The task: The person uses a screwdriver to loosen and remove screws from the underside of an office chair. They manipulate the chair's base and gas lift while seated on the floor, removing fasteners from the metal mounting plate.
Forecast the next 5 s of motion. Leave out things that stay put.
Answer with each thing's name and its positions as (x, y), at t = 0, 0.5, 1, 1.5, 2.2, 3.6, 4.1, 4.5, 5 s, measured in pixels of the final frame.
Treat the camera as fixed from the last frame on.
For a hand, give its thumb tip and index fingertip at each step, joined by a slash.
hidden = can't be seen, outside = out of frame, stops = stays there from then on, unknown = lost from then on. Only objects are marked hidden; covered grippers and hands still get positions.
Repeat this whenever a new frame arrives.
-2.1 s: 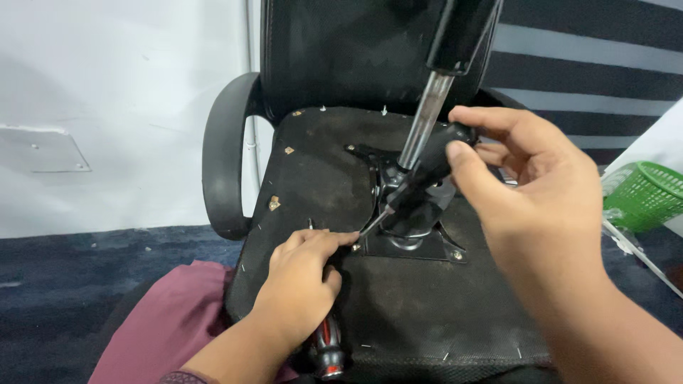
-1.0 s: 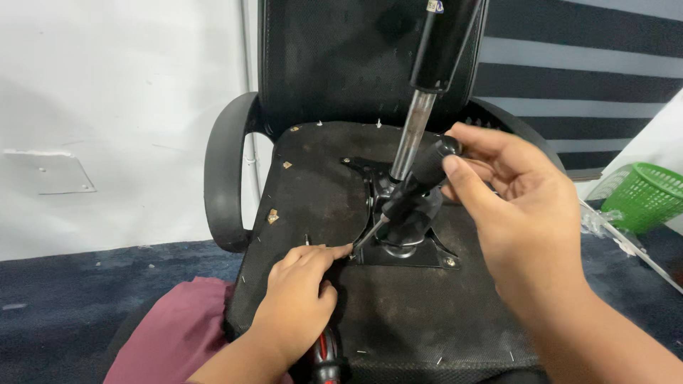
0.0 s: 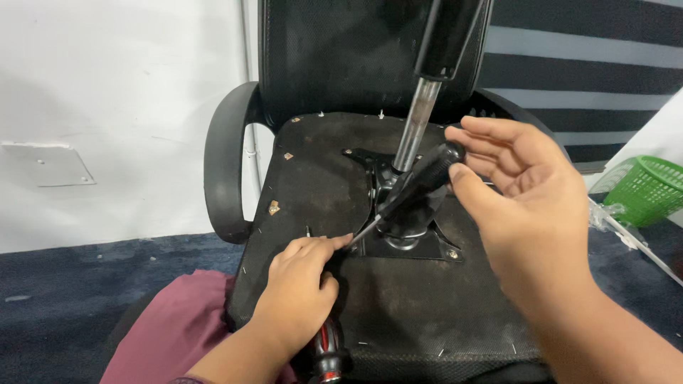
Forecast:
black-handled flathead screwdriver: (408, 193) (402, 204) (461, 247) (468, 260) stops
left hand: (325, 278)/(346, 241) (325, 277)/(346, 241) (346, 267)/(350, 239) (355, 249)/(342, 243) (349, 255)/(340, 251) (350, 249)/(341, 241) (355, 248)/(341, 244) (352, 247)/(351, 241) (358, 242)/(340, 237)
right hand: (449, 167)/(457, 131) (414, 192)/(423, 158) (487, 221)/(474, 233) (507, 235)/(490, 248) (497, 234)/(489, 250) stops

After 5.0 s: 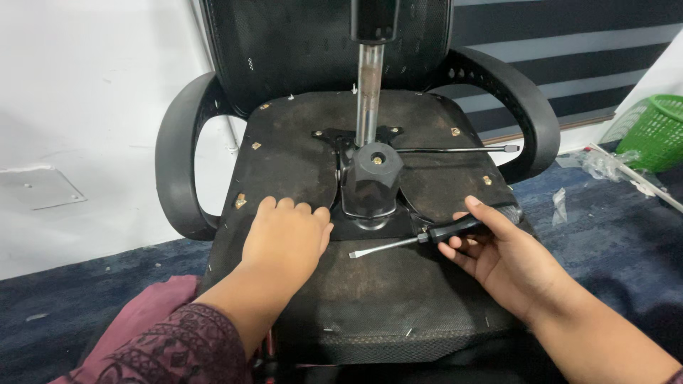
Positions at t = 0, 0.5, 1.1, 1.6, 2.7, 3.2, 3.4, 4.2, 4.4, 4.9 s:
left hand: (330, 231)/(312, 228) (316, 239)/(315, 225) (325, 235)/(315, 225) (323, 238)/(315, 224) (302, 236)/(316, 222) (325, 238)/(313, 226) (320, 240)/(318, 222) (336, 230)/(313, 232) (338, 237)/(311, 232) (326, 235)/(318, 224)

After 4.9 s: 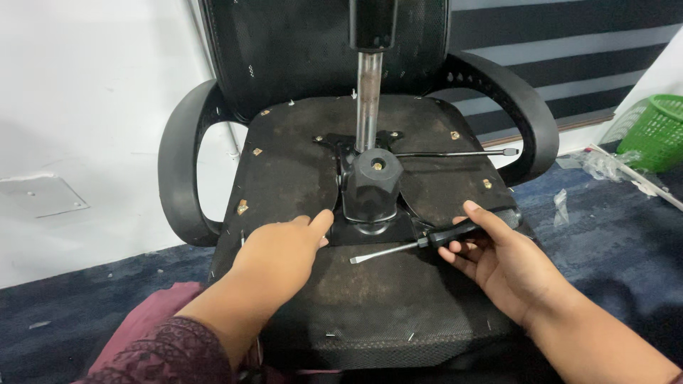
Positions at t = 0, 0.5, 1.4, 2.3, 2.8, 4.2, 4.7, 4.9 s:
black-handled flathead screwdriver: (440, 238) (440, 237) (439, 237) (442, 239) (439, 240) (441, 243) (479, 211) (487, 209)
red and black screwdriver: (242, 238) (242, 238) (242, 238) (249, 327) (268, 209) (282, 206) (275, 205) (271, 211)
left hand: (326, 240)/(318, 229) (333, 238)/(312, 237) (331, 234)/(314, 234) (278, 268)/(241, 246) (268, 194)/(247, 157) (271, 252)/(272, 224) (256, 251)/(256, 215) (254, 257)/(253, 224)
right hand: (469, 205)/(464, 225) (469, 204)/(464, 224) (469, 205)/(462, 224) (471, 205)/(462, 226) (470, 210)/(462, 226) (474, 211)/(466, 226) (522, 206)/(504, 216) (535, 209)/(513, 217)

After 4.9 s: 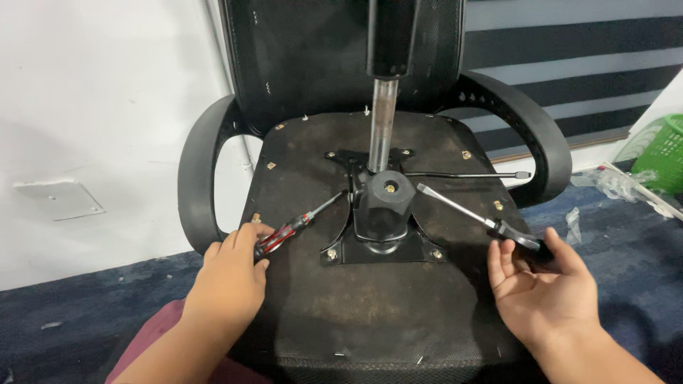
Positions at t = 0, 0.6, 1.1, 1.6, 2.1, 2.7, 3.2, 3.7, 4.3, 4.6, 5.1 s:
black-handled flathead screwdriver: (499, 228) (448, 223) (444, 221) stops
red and black screwdriver: (290, 228) (291, 233) (290, 239) (366, 292) (443, 242) (417, 265) (422, 265) (425, 266) (428, 269) stops
left hand: (265, 268)/(266, 234) (268, 273)/(261, 242) (285, 271)/(272, 246) (399, 369)/(411, 343) (331, 289)/(314, 246) (329, 258)/(330, 245) (342, 257)/(318, 253) (330, 256)/(327, 254) (333, 254)/(329, 249) (340, 256)/(330, 242) (333, 258)/(323, 244)
right hand: (549, 230)/(526, 238) (457, 264)/(456, 225) (447, 271)/(443, 243) (388, 345)/(373, 303) (444, 267)/(447, 230) (414, 286)/(420, 251) (418, 283)/(421, 254) (421, 284)/(421, 252) stops

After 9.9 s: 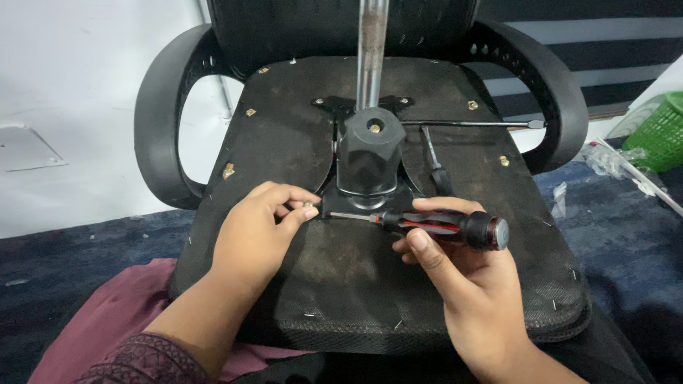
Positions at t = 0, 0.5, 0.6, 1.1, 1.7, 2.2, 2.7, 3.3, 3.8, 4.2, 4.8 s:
left hand: (315, 214)/(315, 201) (312, 211)/(320, 194) (310, 208)/(319, 197) (321, 214)/(315, 196) (325, 209)/(308, 211) (312, 214)/(317, 184) (314, 213)/(315, 195) (307, 208)/(319, 199) (332, 207)/(308, 212) (324, 212)/(319, 185) (316, 206)/(317, 191)

